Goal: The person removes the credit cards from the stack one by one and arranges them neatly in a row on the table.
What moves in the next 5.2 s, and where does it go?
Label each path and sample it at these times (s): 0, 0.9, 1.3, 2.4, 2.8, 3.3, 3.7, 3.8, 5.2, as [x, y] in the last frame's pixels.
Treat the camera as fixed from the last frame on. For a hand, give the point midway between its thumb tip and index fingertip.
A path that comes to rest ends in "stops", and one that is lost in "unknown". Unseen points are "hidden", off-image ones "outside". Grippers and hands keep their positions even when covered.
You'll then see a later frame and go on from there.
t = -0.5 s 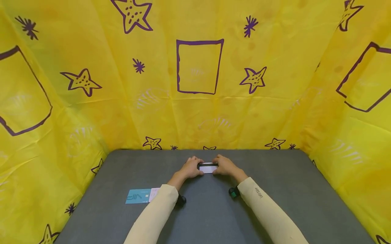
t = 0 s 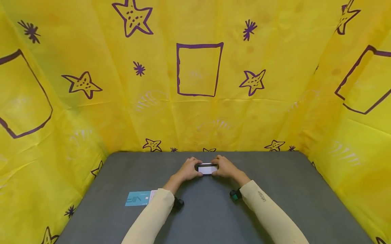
white card with black stripe: [207, 169] [204, 169] [203, 172] [191, 186] [186, 190] [183, 194] stops
left hand: [200, 170] [196, 171] [194, 175] [181, 188] [176, 193] [173, 198] [173, 198] [173, 198] [174, 195]
right hand: [209, 170] [206, 171] [205, 174] [193, 188] [189, 193] [186, 197] [185, 198] [185, 198] [188, 193]

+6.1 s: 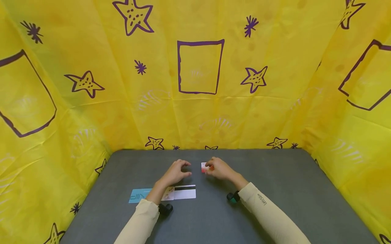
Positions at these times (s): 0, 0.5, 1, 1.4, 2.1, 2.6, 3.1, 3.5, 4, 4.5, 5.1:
left hand: [188, 171] [197, 171] [202, 170] [203, 169] [204, 169] [204, 170] [204, 170] [204, 169] [203, 169] [200, 168] [198, 171]
right hand: [203, 171] [209, 169] [212, 169] [212, 169] [213, 170] [213, 171] [212, 170] [213, 170] [212, 169] [210, 167] [209, 170]

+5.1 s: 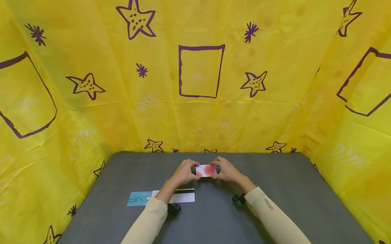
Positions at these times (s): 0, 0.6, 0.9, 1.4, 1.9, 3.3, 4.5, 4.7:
white and red card: [206, 171] [205, 174] [205, 176] [206, 180] [205, 184] [205, 193] stops
left hand: [198, 173] [197, 178] [196, 180] [197, 183] [196, 188] [196, 197] stops
right hand: [208, 173] [208, 176] [208, 179] [208, 183] [208, 187] [208, 196] stops

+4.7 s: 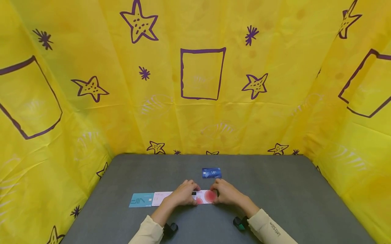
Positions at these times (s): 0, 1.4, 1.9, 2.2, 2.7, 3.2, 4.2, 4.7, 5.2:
left hand: [197, 200] [202, 180] [205, 178] [206, 177] stops
right hand: [209, 199] [214, 181] [213, 177] [213, 176] stops

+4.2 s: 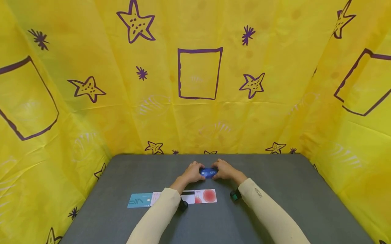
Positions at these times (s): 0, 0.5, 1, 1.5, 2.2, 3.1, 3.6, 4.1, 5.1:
right hand: [210, 175] [210, 174] [209, 174] [209, 175] [208, 174] [211, 175] [212, 175] [213, 176] [218, 178]

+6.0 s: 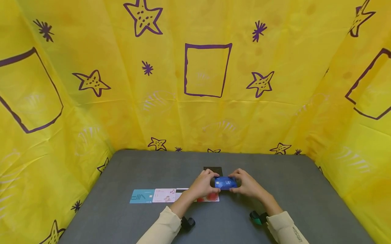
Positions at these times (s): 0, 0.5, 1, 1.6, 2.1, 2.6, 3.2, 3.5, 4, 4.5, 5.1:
dark blue card: [226, 182] [228, 188] [229, 192] stops
left hand: [218, 186] [220, 191] [221, 196] [220, 198] [220, 198] [219, 194] [213, 179] [210, 175] [207, 170] [207, 171] [207, 174]
right hand: [227, 186] [231, 191] [231, 195] [231, 198] [231, 198] [229, 192] [227, 177] [224, 174] [218, 172] [215, 174] [215, 175]

